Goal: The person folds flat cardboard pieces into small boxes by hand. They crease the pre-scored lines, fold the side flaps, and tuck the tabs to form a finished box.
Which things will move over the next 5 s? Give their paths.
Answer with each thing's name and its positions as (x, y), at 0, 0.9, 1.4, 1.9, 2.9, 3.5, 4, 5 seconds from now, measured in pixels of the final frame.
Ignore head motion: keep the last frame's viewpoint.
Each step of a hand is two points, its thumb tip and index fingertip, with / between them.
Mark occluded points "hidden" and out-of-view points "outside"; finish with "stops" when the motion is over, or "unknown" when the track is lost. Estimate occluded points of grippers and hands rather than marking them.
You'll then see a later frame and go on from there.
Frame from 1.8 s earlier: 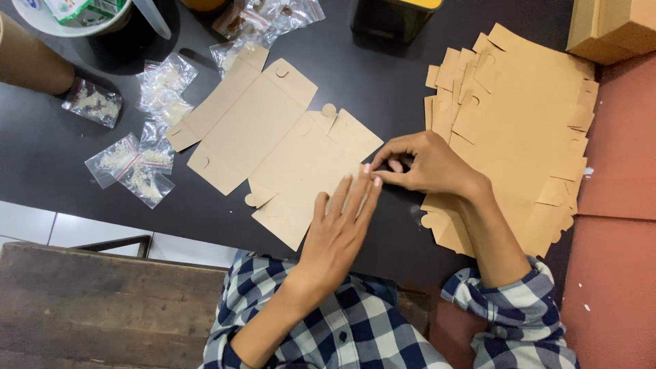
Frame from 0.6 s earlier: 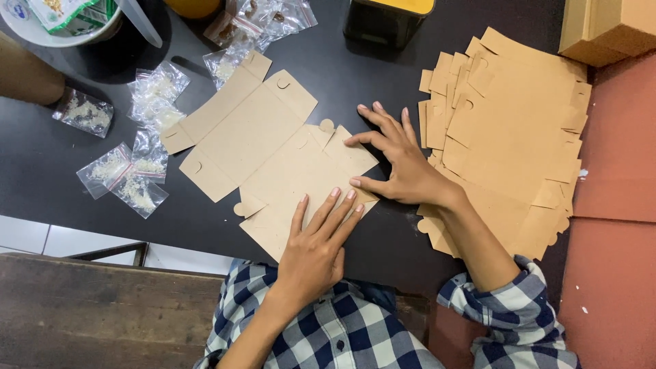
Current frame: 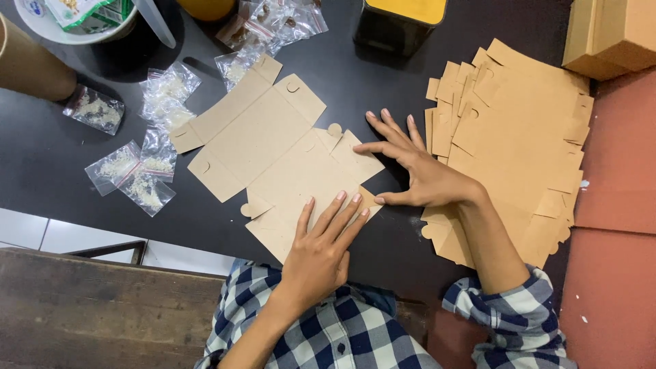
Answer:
left hand: (339, 247)/(369, 212) (338, 247)/(365, 207) (339, 247)/(365, 207) (339, 247)/(366, 206) (328, 246)/(306, 197) (312, 238)/(293, 184) (320, 248)/(293, 180) (318, 248)/(298, 186)
right hand: (372, 206)/(354, 153) (367, 202)/(355, 148) (370, 205)/(353, 147) (360, 198)/(352, 145) (350, 208)/(311, 193) (316, 239)/(295, 217) (324, 233)/(296, 215) (324, 234)/(297, 216)

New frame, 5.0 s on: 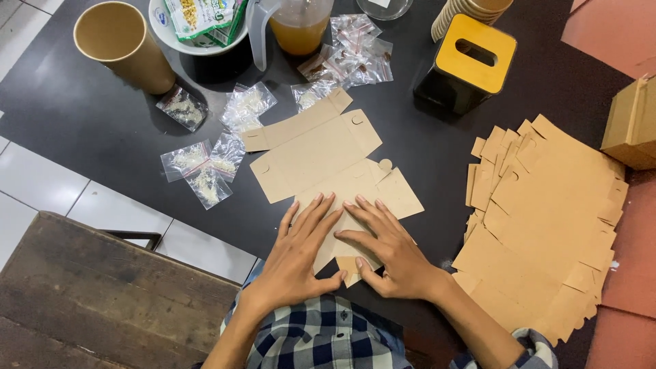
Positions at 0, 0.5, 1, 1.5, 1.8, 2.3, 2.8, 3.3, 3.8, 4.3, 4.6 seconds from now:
kraft cardboard box blank: (332, 182) (333, 182) (333, 182) (333, 183) (334, 184) (340, 188) (340, 189) (354, 203) (373, 213) (375, 212) (366, 210)
left hand: (350, 271)/(344, 209) (343, 256)/(343, 206) (355, 276)/(346, 210) (344, 258)/(345, 209) (353, 284)/(358, 257) (344, 281)/(340, 277) (330, 251)/(325, 248) (396, 294)/(403, 266) (402, 231)/(422, 201) (392, 228)/(408, 190) (393, 230)/(410, 190)
right hand: (358, 259)/(336, 236) (357, 259)/(336, 236) (358, 259)/(336, 235) (359, 259)/(336, 235) (421, 241)/(376, 222) (427, 233)/(408, 230) (410, 202)/(416, 202) (440, 234)/(429, 231) (457, 238)/(454, 226) (473, 224)/(461, 209) (433, 225)/(421, 201)

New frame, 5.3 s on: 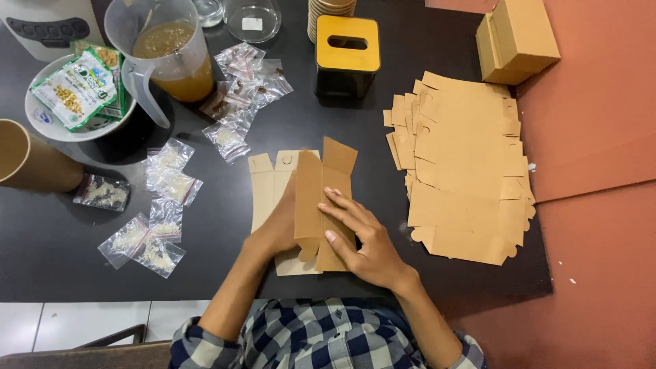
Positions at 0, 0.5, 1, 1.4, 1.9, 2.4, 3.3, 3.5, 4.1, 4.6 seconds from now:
kraft cardboard box blank: (313, 210) (310, 208) (313, 196) (310, 193) (308, 192) (305, 195) stops
left hand: (310, 196)/(325, 160) (325, 201)/(337, 168) (343, 225)/(337, 144) (336, 234)/(333, 143) (333, 233)/(330, 143) (333, 236)/(328, 144) (338, 234)/(324, 147) stops
right hand: (327, 233)/(317, 205) (335, 246)/(335, 201) (341, 212)/(338, 147) (332, 234)/(317, 194) (336, 227)/(322, 184) (348, 168)/(351, 130) (340, 208)/(344, 170) (338, 189)/(343, 153) (342, 147)/(353, 118) (339, 201)/(344, 167)

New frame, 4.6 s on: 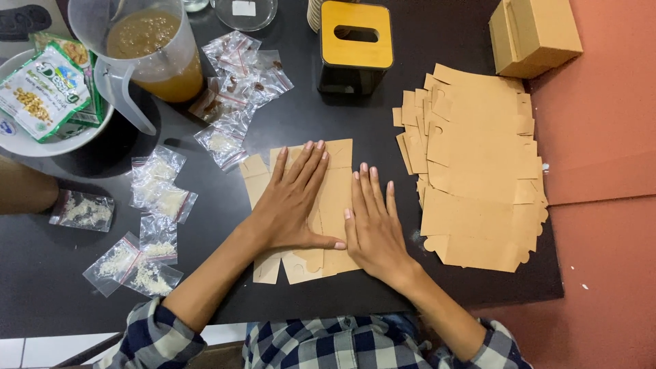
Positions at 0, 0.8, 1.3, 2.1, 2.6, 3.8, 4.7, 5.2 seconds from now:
kraft cardboard box blank: (308, 210) (310, 201) (309, 202) (316, 204) (321, 203) (339, 193) (331, 196) (328, 196)
left hand: (348, 251)/(329, 156) (284, 162)/(282, 163) (277, 159)/(276, 167) (305, 159)/(330, 155) (326, 187)/(347, 167) (348, 221)/(347, 176) (267, 180)/(252, 153) (256, 185)/(232, 159)
right hand: (348, 213)/(353, 175) (349, 163)/(356, 135) (348, 163)/(355, 135) (350, 163)/(344, 149) (347, 161)/(341, 154) (405, 157)/(400, 134) (357, 181)/(346, 171) (341, 189)/(333, 177)

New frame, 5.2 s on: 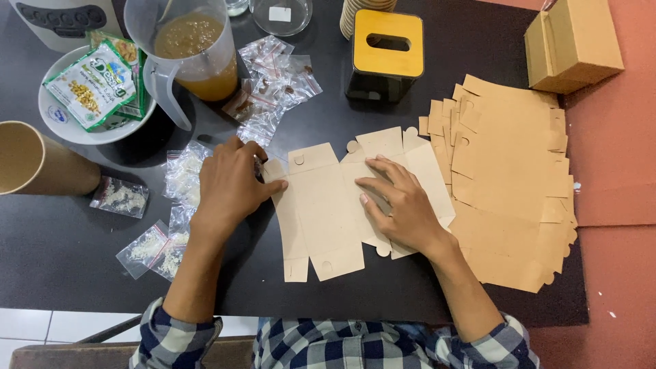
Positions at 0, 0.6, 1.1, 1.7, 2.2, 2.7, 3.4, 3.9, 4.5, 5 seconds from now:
kraft cardboard box blank: (351, 202) (353, 202) (350, 209) (377, 204) (367, 195) (366, 196) (364, 194) stops
left hand: (281, 186)/(261, 160) (279, 178)/(274, 169) (293, 140)/(290, 132) (359, 219)/(356, 171) (343, 226)/(341, 151) (360, 222)/(356, 161) (324, 158)/(308, 123) (359, 214)/(350, 156) (331, 175)/(320, 134) (348, 208)/(324, 132)
right hand: (364, 196)/(356, 184) (364, 197)/(355, 184) (345, 213)/(338, 195) (410, 169)/(390, 157) (361, 198)/(354, 178) (362, 197)/(353, 163) stops

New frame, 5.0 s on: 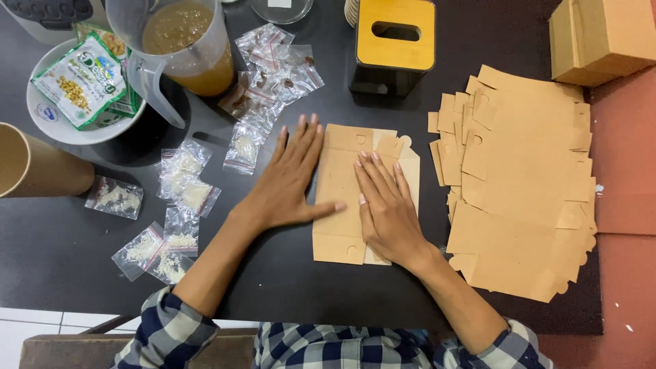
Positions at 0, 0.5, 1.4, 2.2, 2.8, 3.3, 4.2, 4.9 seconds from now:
left hand: (348, 211)/(324, 129) (345, 191)/(314, 116) (334, 202)/(318, 117) (328, 156)/(315, 121) (329, 233)/(322, 133) (334, 211)/(325, 132) (335, 215)/(341, 174) (337, 173)/(328, 135)

